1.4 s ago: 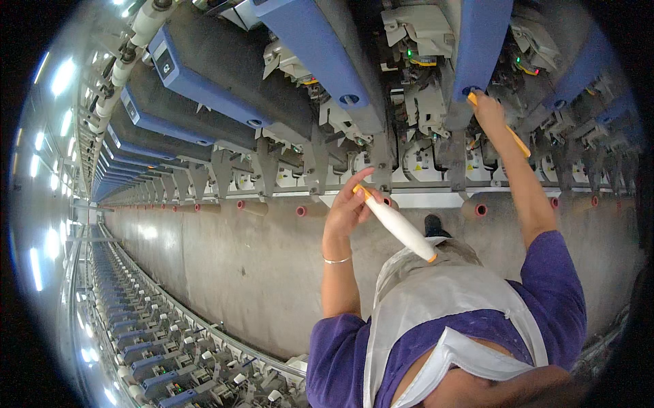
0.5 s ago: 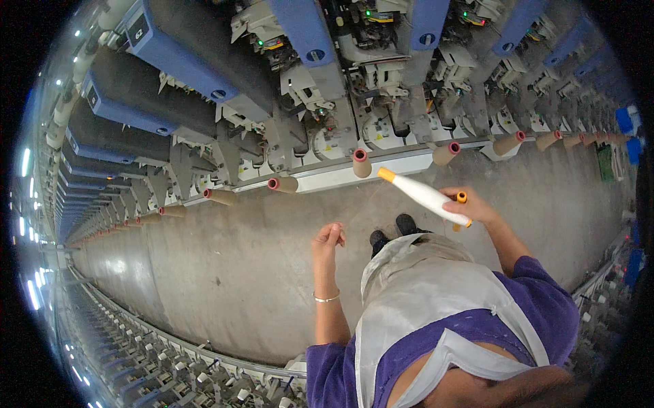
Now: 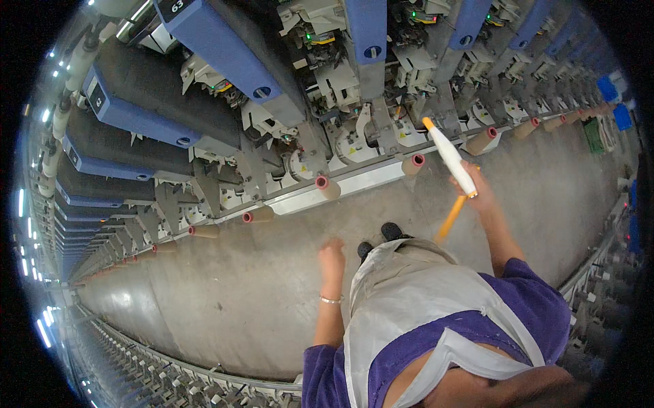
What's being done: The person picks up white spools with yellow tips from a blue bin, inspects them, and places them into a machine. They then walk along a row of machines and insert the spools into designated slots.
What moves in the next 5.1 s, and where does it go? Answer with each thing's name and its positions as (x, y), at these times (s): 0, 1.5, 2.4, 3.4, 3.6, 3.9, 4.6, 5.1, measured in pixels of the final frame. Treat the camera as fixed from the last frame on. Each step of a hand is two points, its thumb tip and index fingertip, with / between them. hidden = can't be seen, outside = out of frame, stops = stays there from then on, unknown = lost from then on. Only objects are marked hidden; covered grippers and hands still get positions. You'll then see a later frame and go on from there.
white yarn spool with yellow tips: (451, 158) (437, 149) (437, 149) hidden hidden hidden hidden hidden
empty yellow bobbin tube: (452, 216) (234, 231) (257, 299) (405, 281) (410, 280) (410, 279) (409, 278) (402, 281)
left hand: (338, 246)/(339, 244) (239, 316)/(240, 317) (265, 311)/(261, 310) (403, 284)/(398, 283) stops
right hand: (469, 164)/(455, 169) (225, 231)/(237, 226) (354, 237)/(357, 242) (341, 112)/(339, 108) (334, 105)/(332, 101) (332, 103)/(330, 99) (363, 147)/(360, 142) (371, 132)/(375, 126)

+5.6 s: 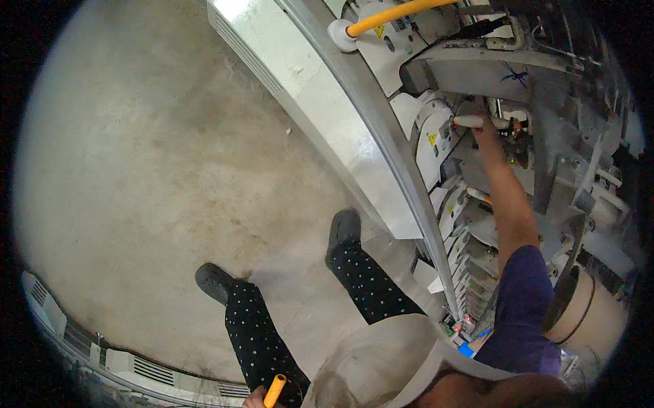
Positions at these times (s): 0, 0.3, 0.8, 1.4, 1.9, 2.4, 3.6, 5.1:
empty yellow bobbin tube: (274, 392) (273, 387) (272, 387) (277, 386) (278, 387) (275, 389) (261, 363) (441, 292)
left hand: (263, 386)/(250, 374) (266, 385)/(253, 372) (271, 388)/(259, 375) (272, 390)/(262, 376) (272, 390)/(262, 376) (272, 392)/(261, 377) (262, 372)/(254, 365) outside/(181, 400)
right hand: (483, 110)/(483, 113) (485, 108)/(487, 110) (475, 100)/(479, 102) (475, 100)/(480, 103) (471, 127)/(476, 113) (481, 116)/(476, 113) (307, 309)/(299, 291) (446, 284)/(430, 281)

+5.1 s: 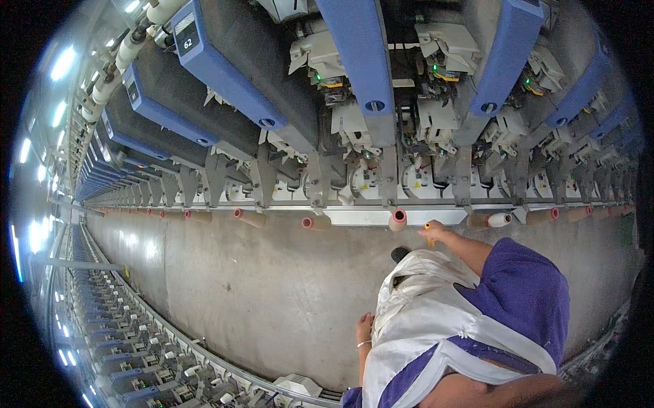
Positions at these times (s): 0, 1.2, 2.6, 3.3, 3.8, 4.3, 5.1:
empty yellow bobbin tube: (429, 235) (413, 258) (199, 209) (173, 213) (156, 201) (169, 190) (117, 157)
cardboard cone with red tip: (172, 215) (172, 215) (172, 215) (174, 214) (141, 190) (142, 169) (113, 169)
left hand: (371, 312)/(372, 313) (318, 338)/(322, 339) (195, 243)/(198, 242) (217, 216)/(222, 220) (157, 190)/(163, 192) (155, 166)/(163, 162) (130, 172)/(128, 159)
right hand: (416, 233)/(426, 235) (395, 262)/(403, 256) (187, 209)/(191, 207) (171, 217)/(173, 217) (153, 204)/(155, 202) (165, 179)/(168, 178) (117, 165)/(117, 162)

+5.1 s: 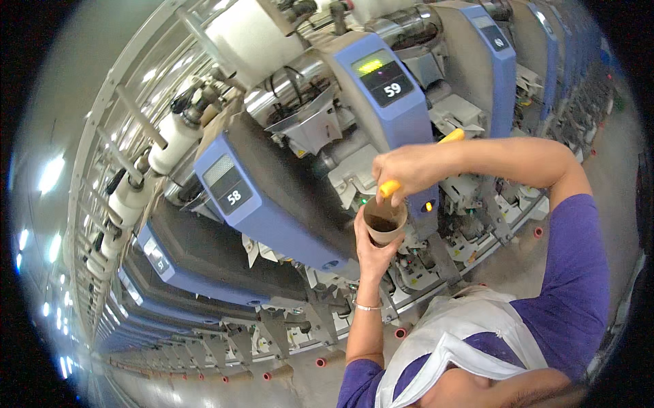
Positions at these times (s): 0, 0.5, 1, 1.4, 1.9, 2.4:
empty yellow bobbin tube: (421, 163) outside outside outside (448, 174) (435, 197)
cardboard cone with red tip: (384, 220) (298, 118) (257, 63) (259, 55) (269, 62) hidden
large white yarn package: (255, 41) (255, 41) (246, 35) (249, 32) (244, 49) hidden
package cradle arm with black handle: (298, 12) (299, 9) (303, 8) (303, 12) (324, 17) hidden
left hand: (402, 235)/(372, 208) (315, 136)/(292, 101) (277, 52)/(264, 33) (279, 50)/(264, 30) (386, 276)/(379, 271) (422, 354)/(408, 355)
right hand: (390, 208)/(381, 200) outside outside outside (424, 198)/(400, 193) (429, 203)/(431, 210)

